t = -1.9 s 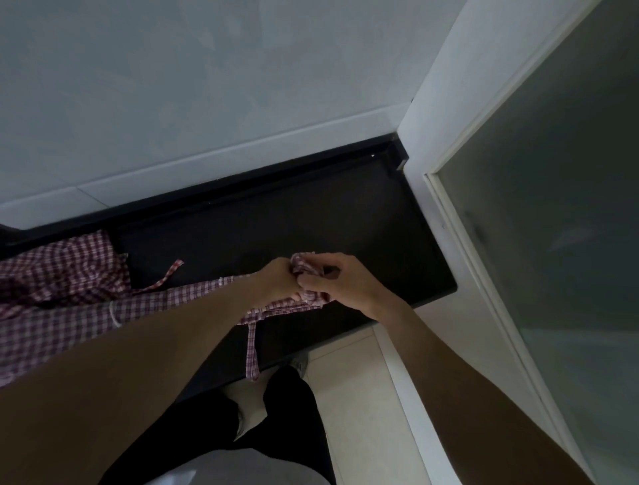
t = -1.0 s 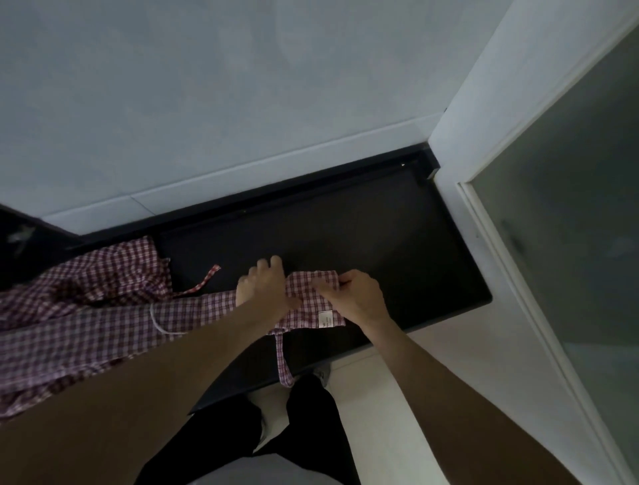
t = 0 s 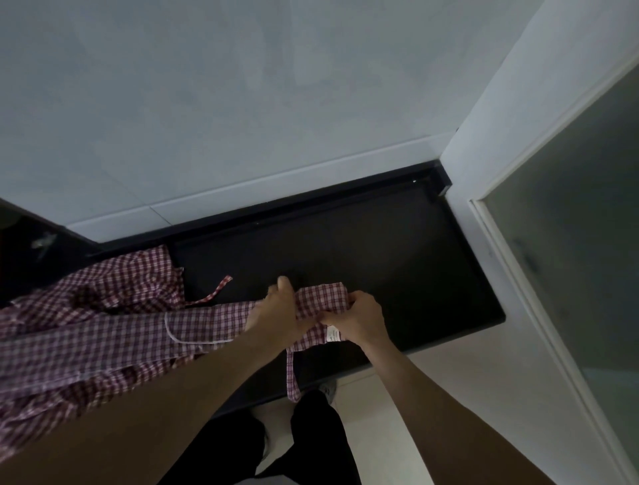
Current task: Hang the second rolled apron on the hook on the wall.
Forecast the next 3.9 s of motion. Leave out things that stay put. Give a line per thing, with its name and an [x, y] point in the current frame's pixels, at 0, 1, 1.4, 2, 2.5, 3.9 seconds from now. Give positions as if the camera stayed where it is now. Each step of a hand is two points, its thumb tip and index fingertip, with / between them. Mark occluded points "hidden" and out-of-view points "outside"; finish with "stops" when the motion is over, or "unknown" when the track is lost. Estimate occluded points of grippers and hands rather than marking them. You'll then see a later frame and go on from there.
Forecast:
red-and-white plaid apron with white trim: [195, 328] [208, 323] [223, 321] [202, 320] [170, 334] [258, 299]
left hand: [319, 314]/[293, 294] [331, 330]/[332, 282] [342, 310]/[343, 285] [321, 289]/[332, 303] [285, 311]/[257, 291] [299, 275]/[304, 274]
right hand: [317, 314]/[331, 309] [331, 331]/[339, 284] [349, 321]/[353, 271] [334, 295]/[330, 284] [294, 324]/[311, 319] [319, 214]/[342, 180]

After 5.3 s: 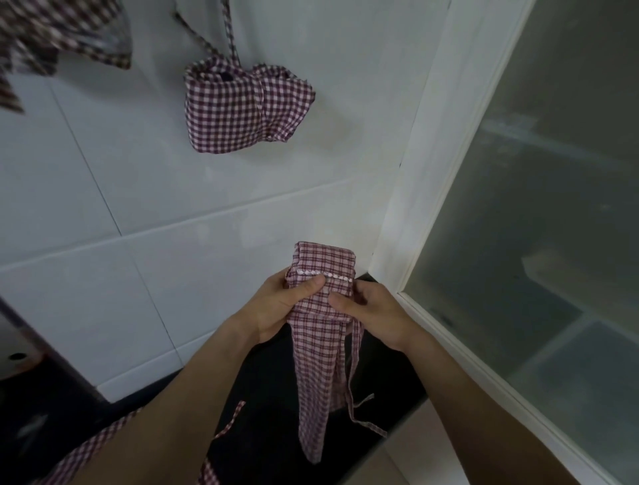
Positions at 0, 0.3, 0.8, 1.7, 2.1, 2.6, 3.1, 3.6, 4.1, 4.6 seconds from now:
red-and-white plaid apron with white trim: [321, 312] [321, 323] [329, 309] [322, 329] [318, 335] [319, 331] [332, 312] [330, 312] [319, 325] [314, 313]
left hand: [324, 279]/[329, 272] [328, 302]/[328, 293] [330, 319]/[339, 322] [327, 337]/[335, 334] [319, 310]/[333, 330] [321, 316]/[325, 324] [332, 333]/[328, 332] [327, 330]/[333, 327] [312, 306]/[333, 316] [310, 318]/[321, 314]
right hand: [330, 297]/[324, 287] [323, 309]/[326, 286] [338, 283]/[342, 260] [358, 291]/[347, 272] [351, 309]/[332, 284] [341, 296]/[334, 292] [343, 287]/[351, 270] [345, 305]/[341, 277] [337, 341]/[318, 310] [347, 310]/[345, 308]

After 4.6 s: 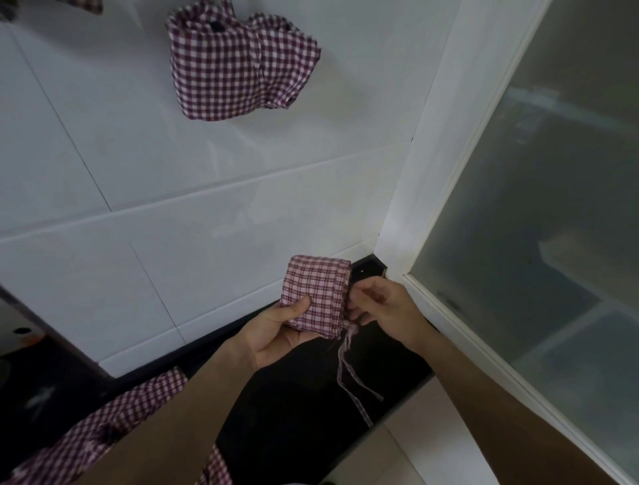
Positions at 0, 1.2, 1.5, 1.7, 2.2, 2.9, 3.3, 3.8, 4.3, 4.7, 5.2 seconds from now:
red-and-white plaid apron with white trim: [316, 295] [307, 290] [294, 290] [287, 284] [316, 315] [310, 289] [302, 274] [320, 260] [325, 288] [328, 333] [319, 368]
left hand: [312, 300]/[324, 296] [294, 279]/[314, 292] [281, 278]/[299, 293] [273, 275]/[293, 289] [312, 315]/[303, 310] [298, 270]/[311, 295] [288, 259]/[305, 285] [309, 271]/[322, 286] [329, 289]/[331, 307] [336, 311]/[317, 319] [299, 351]/[315, 362]
right hand: [351, 293]/[350, 290] [353, 282]/[354, 291] [359, 296]/[351, 295] [348, 316]/[339, 321] [325, 269]/[334, 272] [365, 253]/[353, 286] [325, 296]/[326, 296] [345, 261]/[339, 281] [333, 294]/[339, 303] [340, 272]/[341, 290] [313, 360]/[310, 343]

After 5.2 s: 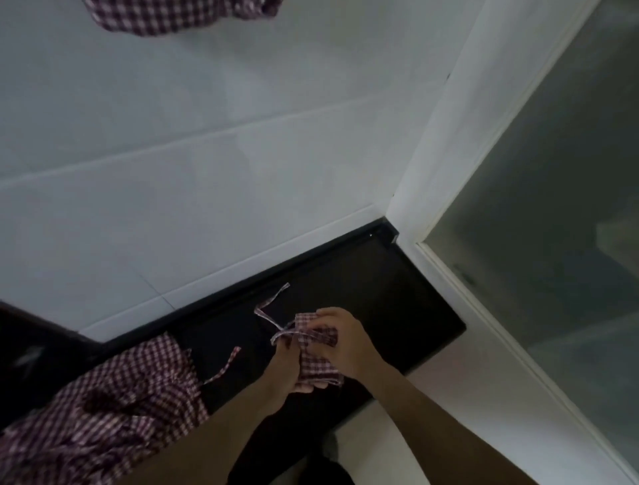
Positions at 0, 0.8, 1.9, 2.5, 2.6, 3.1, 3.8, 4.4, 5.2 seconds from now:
red-and-white plaid apron with white trim: [315, 350] [323, 374] [344, 382] [343, 388] [342, 390] [338, 380] [321, 367] [323, 371] [318, 365]
left hand: [293, 330]/[311, 342] [314, 345]/[319, 345] [338, 349]/[336, 354] [342, 353]/[341, 357] [344, 353]/[342, 355] [338, 343]/[342, 337] [249, 369]/[239, 360] [317, 345]/[311, 342] [310, 344]/[309, 339]
right hand: [308, 343]/[306, 323] [320, 338]/[314, 342] [361, 372]/[369, 385] [340, 361]/[333, 367] [337, 365]/[331, 371] [339, 335]/[326, 345] [332, 332]/[329, 347] [327, 331]/[324, 344] [312, 347]/[315, 343]

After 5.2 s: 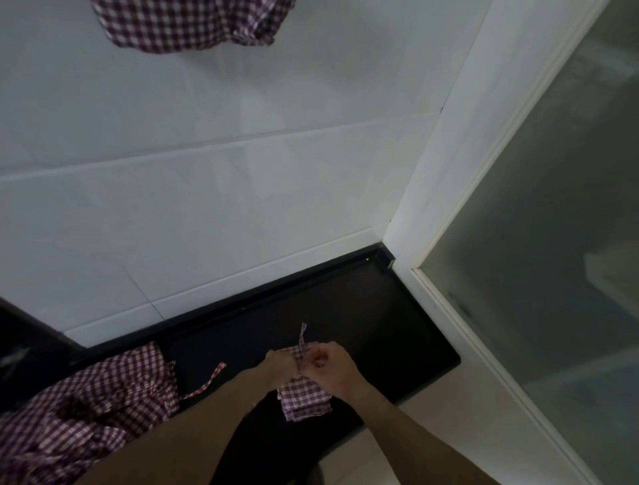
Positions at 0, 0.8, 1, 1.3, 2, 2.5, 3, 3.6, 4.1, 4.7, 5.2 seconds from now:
red-and-white plaid apron with white trim: [303, 386] [326, 384] [332, 379] [332, 370] [324, 354] [325, 331] [314, 328] [327, 350] [328, 356] stops
left hand: [296, 363]/[297, 359] [317, 357]/[314, 368] [312, 367]/[308, 371] [295, 371]/[293, 371] [280, 355]/[282, 365] [295, 345]/[294, 356] [294, 316]/[298, 321] [314, 321]/[321, 327] [328, 326]/[322, 339] [328, 328]/[330, 343] [331, 317]/[326, 332]
right hand: [297, 366]/[301, 362] [339, 349]/[338, 369] [357, 346]/[360, 354] [371, 355]/[370, 348] [364, 326]/[364, 331] [346, 274]/[349, 288] [340, 282]/[335, 290] [328, 293]/[329, 307] [336, 324]/[334, 321] [328, 344]/[330, 339] [341, 325]/[336, 327]

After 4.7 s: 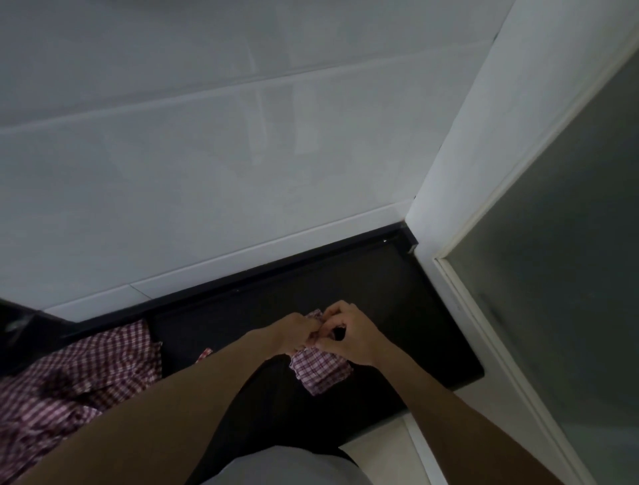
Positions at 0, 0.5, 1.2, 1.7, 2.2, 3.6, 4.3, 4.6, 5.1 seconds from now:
red-and-white plaid apron with white trim: [318, 360] [322, 358] [317, 350] [319, 349] [317, 334] [321, 325] [327, 308] [336, 309] [323, 321]
left hand: [319, 326]/[320, 342] [324, 313]/[319, 328] [317, 310]/[318, 323] [316, 326]/[307, 325] [313, 315]/[311, 321] [313, 304]/[309, 305] [307, 274]/[313, 283] [324, 270]/[329, 272] [298, 285]/[301, 284]
right hand: [315, 345]/[319, 339] [336, 322]/[332, 322] [307, 343]/[314, 334] [311, 329]/[318, 338] [308, 334]/[317, 323] [322, 342]/[320, 359] [349, 317]/[342, 324] [353, 294]/[334, 297] [356, 306]/[366, 322]

